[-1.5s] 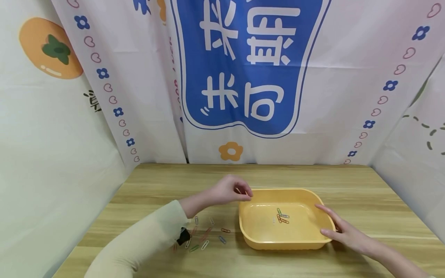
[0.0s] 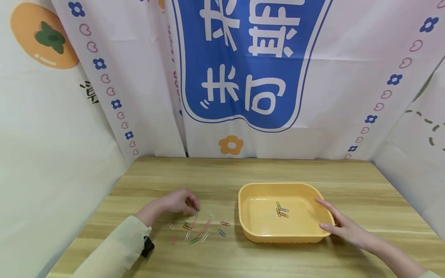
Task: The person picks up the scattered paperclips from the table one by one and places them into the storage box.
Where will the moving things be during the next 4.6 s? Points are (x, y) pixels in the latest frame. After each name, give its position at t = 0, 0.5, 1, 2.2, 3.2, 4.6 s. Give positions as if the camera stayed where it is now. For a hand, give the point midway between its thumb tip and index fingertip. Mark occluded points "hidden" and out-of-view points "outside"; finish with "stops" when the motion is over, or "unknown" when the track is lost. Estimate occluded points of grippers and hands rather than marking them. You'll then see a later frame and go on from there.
blue paperclip: (196, 213) (198, 213) (198, 212) (223, 192) (257, 185) (276, 209)
left hand: (191, 211) (191, 212) (191, 210) (215, 193) (248, 186) (268, 207)

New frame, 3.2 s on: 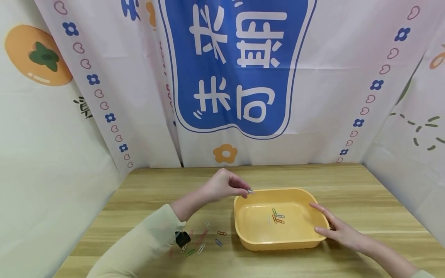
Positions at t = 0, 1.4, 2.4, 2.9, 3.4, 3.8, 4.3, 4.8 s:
blue paperclip: (250, 192) (272, 214) (269, 227) stops
left hand: (242, 192) (263, 213) (227, 204) (204, 210) (178, 212) (172, 219) stops

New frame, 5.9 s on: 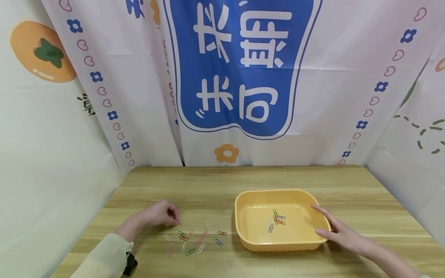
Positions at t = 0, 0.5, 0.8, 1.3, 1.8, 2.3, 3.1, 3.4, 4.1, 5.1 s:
pink paperclip: (180, 224) (179, 220) (188, 205) (202, 199) (225, 197) (249, 198) (267, 211) (273, 214) (265, 216) (265, 216)
left hand: (173, 223) (174, 216) (182, 205) (196, 196) (217, 195) (241, 198) (259, 210) (265, 213) (258, 210) (211, 206)

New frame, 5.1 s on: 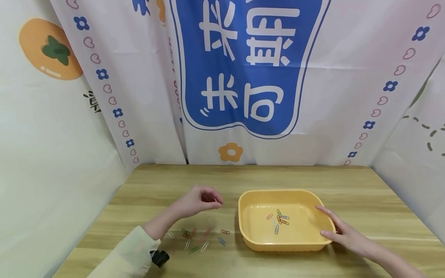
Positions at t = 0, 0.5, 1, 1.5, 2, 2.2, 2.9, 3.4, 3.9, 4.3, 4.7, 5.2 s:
white paperclip: (211, 223) (211, 223) (211, 223) (212, 222) (213, 222) (212, 222) (224, 201) (240, 190) (256, 189) (271, 194) (284, 201) (287, 209)
left hand: (215, 205) (201, 210) (206, 221) (206, 221) (205, 221) (204, 222) (216, 201) (230, 190) (247, 189) (263, 193) (277, 200) (279, 208)

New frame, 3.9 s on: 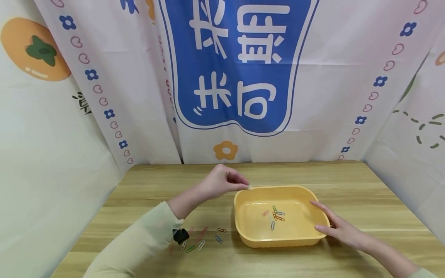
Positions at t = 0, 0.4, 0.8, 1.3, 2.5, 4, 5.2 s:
white paperclip: (250, 188) (266, 192) (279, 198) (282, 206) (277, 224) stops
red paperclip: (222, 230) (222, 230) (222, 230) (222, 230) (222, 230) (224, 228) (223, 210)
left hand: (242, 187) (258, 191) (272, 198) (274, 205) (227, 202) (216, 227) (216, 207)

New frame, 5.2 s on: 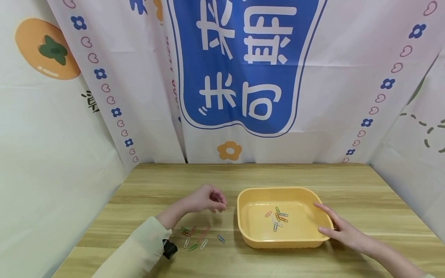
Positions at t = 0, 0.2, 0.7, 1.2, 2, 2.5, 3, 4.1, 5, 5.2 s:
red paperclip: (227, 209) (230, 196) (246, 183) (268, 184) (290, 209) (286, 217) stops
left hand: (220, 207) (222, 197) (237, 182) (259, 183) (282, 207) (282, 209) (257, 198) (205, 227) (203, 223) (199, 223)

